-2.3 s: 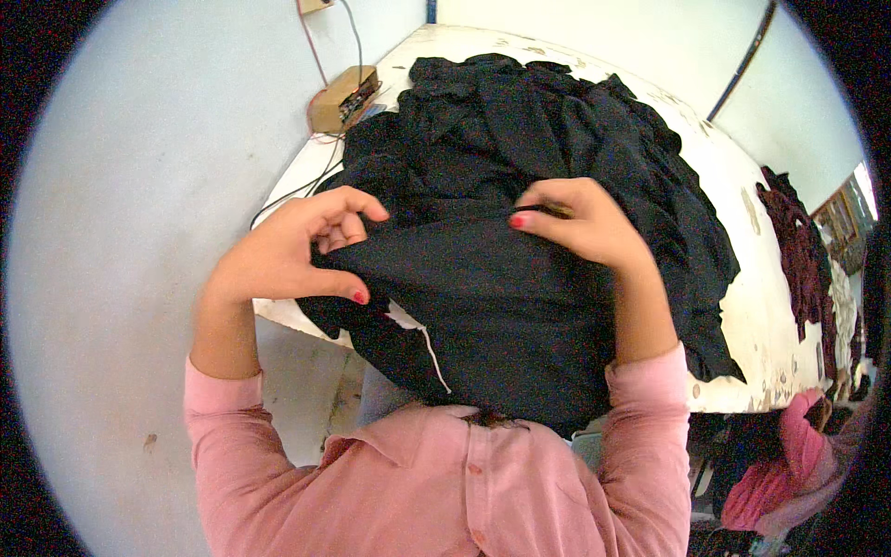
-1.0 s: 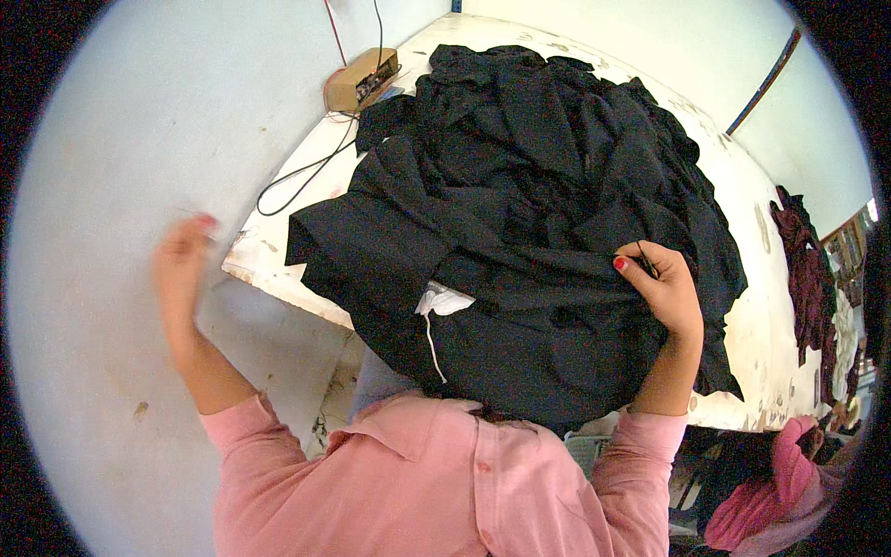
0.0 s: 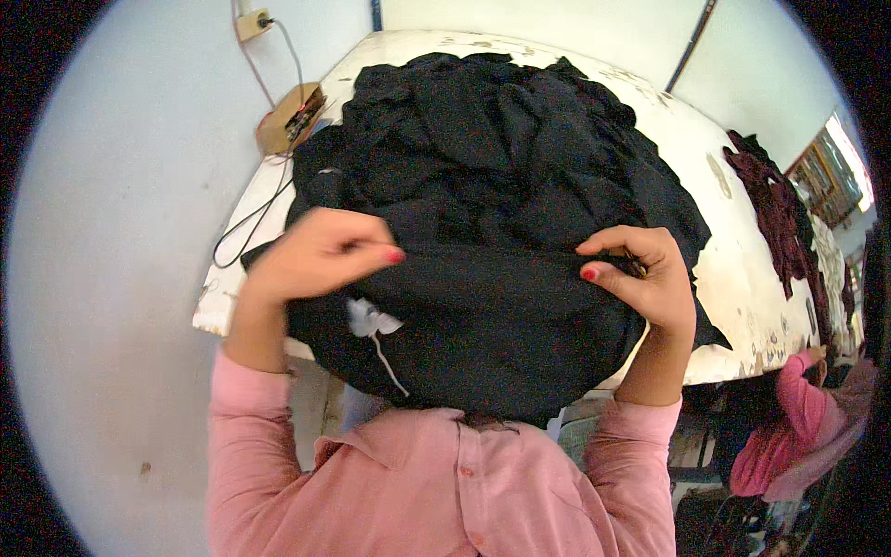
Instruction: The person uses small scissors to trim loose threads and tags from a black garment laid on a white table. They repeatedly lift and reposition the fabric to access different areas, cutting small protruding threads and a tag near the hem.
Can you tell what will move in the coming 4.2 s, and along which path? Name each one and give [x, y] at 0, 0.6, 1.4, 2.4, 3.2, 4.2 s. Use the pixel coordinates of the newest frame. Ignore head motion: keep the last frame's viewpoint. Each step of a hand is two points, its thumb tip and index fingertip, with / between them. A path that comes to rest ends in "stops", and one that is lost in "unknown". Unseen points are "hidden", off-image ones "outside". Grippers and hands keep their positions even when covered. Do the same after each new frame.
black garment with white tag: [473, 317] [453, 291] [453, 319] [448, 327] [466, 316] [458, 321]
small thread-snip scissors: [629, 262] [718, 290] [607, 279] [569, 350] [586, 273] [533, 278]
left hand: [391, 260]/[376, 261] [206, 197]/[199, 206] [499, 265]/[496, 258] [486, 275]/[486, 263] [479, 256]/[486, 244] [489, 268]/[502, 247]
right hand: [582, 272]/[585, 255] [683, 288]/[689, 285] [579, 270]/[591, 230] [537, 352]/[522, 347] [554, 268]/[557, 259] [527, 293]/[529, 248]

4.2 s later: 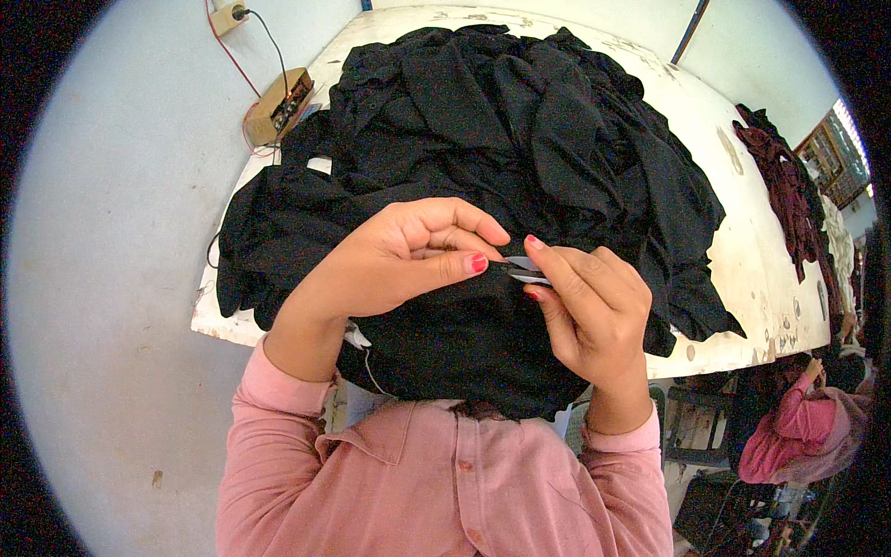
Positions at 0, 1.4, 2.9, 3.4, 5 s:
black garment with white tag: [452, 323] [461, 320] [452, 314] [437, 327] [425, 334]
small thread-snip scissors: [535, 272] [635, 251] [628, 406] [510, 258] [490, 263]
left hand: [485, 263]/[499, 238] [446, 262]/[443, 237] [449, 258]/[455, 250] [440, 260]/[456, 260] [461, 245]/[470, 273]
right hand: [529, 287]/[529, 240] [584, 244]/[583, 237] [609, 439]/[555, 396] [507, 274]/[505, 227] [505, 275]/[494, 235]

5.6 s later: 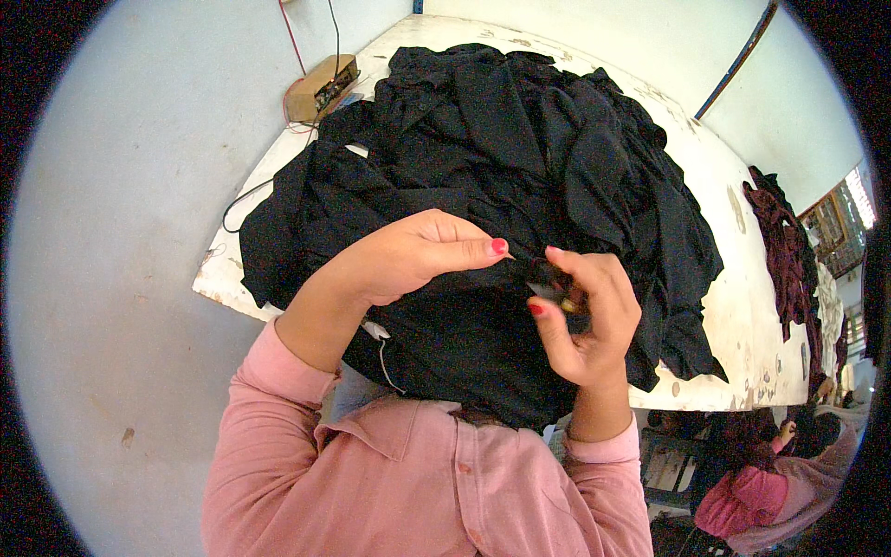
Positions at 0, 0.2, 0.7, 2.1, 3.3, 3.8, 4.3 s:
small thread-snip scissors: [553, 291] [556, 284] [664, 315] [536, 264] [516, 268] [582, 270] [595, 269]
left hand: [505, 248]/[494, 281] [512, 270]/[510, 285] [499, 291]/[498, 281] [484, 249]/[496, 256] [487, 253]/[497, 263] [463, 232]/[471, 253] [437, 218]/[439, 193]
right hand: [526, 286]/[541, 252] [510, 268]/[520, 253] [605, 338]/[605, 308] [532, 278]/[547, 230] [528, 280]/[526, 243] [528, 270]/[534, 261] [543, 271]/[545, 260]

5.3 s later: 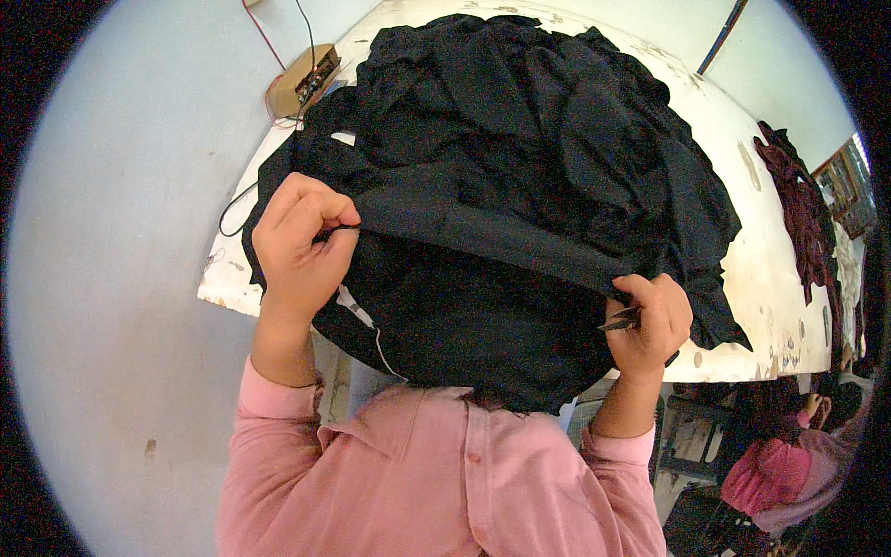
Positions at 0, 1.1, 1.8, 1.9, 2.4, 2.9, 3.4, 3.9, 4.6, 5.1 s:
black garment with white tag: [452, 295] [412, 291] [479, 288] [480, 290] [458, 296] [479, 304] [477, 304] [475, 290] [469, 292] [462, 297]
small thread-snip scissors: [624, 319] [681, 281] [703, 287] [696, 287] [616, 316] [596, 287] [608, 311] [625, 288] [607, 227] [573, 246]
left hand: [342, 213]/[347, 211] [168, 205]/[168, 196] [369, 233]/[359, 229] [325, 218]/[320, 214] [448, 220]/[451, 184] [522, 261]/[517, 251] [520, 294]/[534, 260] [529, 176]/[518, 179] [531, 211]/[532, 201] [537, 223]/[546, 226]
right hand: [611, 297]/[619, 278] [658, 263]/[664, 248] [685, 278]/[677, 260] [678, 273]/[669, 260] [595, 320]/[586, 302] [562, 299]/[570, 276] [554, 341]/[544, 271] [566, 274]/[603, 233] [595, 243]/[611, 196] [567, 264]/[575, 208]

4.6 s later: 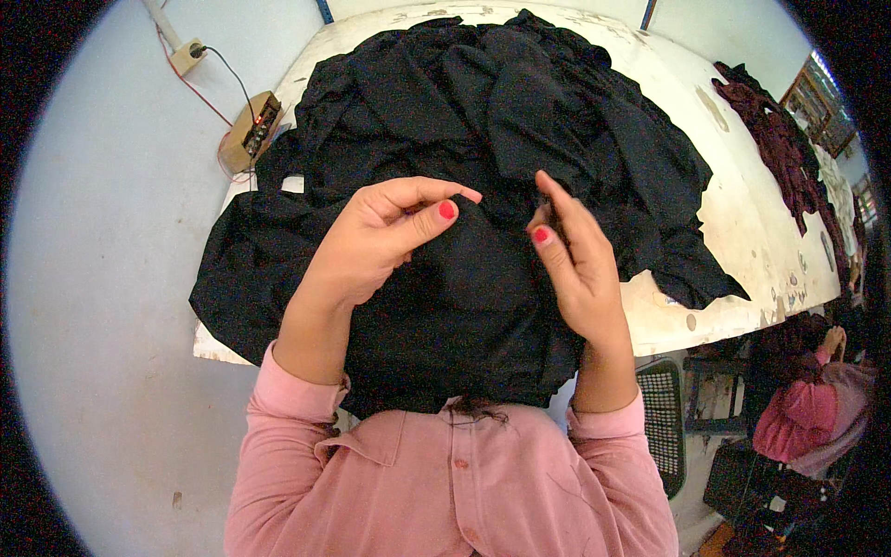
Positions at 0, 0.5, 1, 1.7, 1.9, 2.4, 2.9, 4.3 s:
black garment with white tag: [411, 309] [402, 316] [403, 321] [405, 314] [403, 314] [413, 327] stops
small thread-snip scissors: [544, 212] [502, 242] [505, 244] [507, 232] [505, 231] [521, 236] [512, 240] [511, 250]
left hand: [455, 216]/[457, 205] [458, 227]/[472, 228] [474, 238]/[486, 242] [476, 227]/[484, 233] [474, 224]/[485, 233] [474, 235]/[484, 226] [466, 238]/[481, 229] [470, 253]/[482, 242]
right hand: [534, 231]/[543, 178] [499, 261]/[496, 203] [503, 255]/[495, 217] [506, 250]/[506, 202] [505, 250]/[502, 202] [526, 249]/[522, 215] [520, 254]/[513, 224] [520, 262]/[512, 239]

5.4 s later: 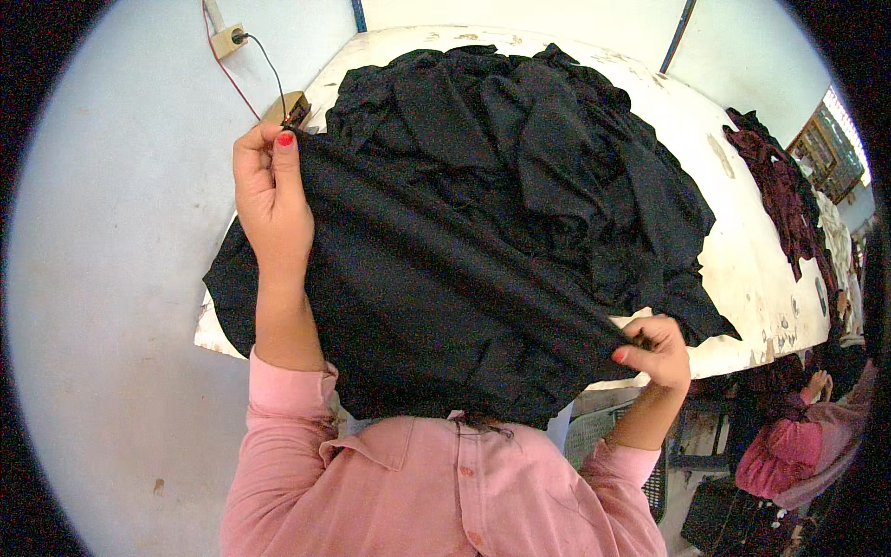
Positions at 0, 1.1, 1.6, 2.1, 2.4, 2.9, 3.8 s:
black garment with white tag: [418, 304] [405, 318] [412, 331] [414, 317] [415, 317] [406, 324] [410, 328]
small thread-snip scissors: [640, 341] [522, 271] [536, 266] [563, 271] [554, 261] [469, 259] [515, 265]
left hand: [288, 135]/[288, 130] [387, 249]/[385, 241] [463, 237]/[461, 205] [446, 223]/[438, 226] [446, 213]/[441, 222] [441, 212]/[438, 222] [431, 221]/[431, 223]
right hand: [617, 357]/[625, 345] [502, 278]/[510, 255] [507, 269]/[513, 255] [508, 285]/[514, 280] [520, 267]/[533, 235] [473, 277]/[482, 247] [477, 282]/[480, 244]

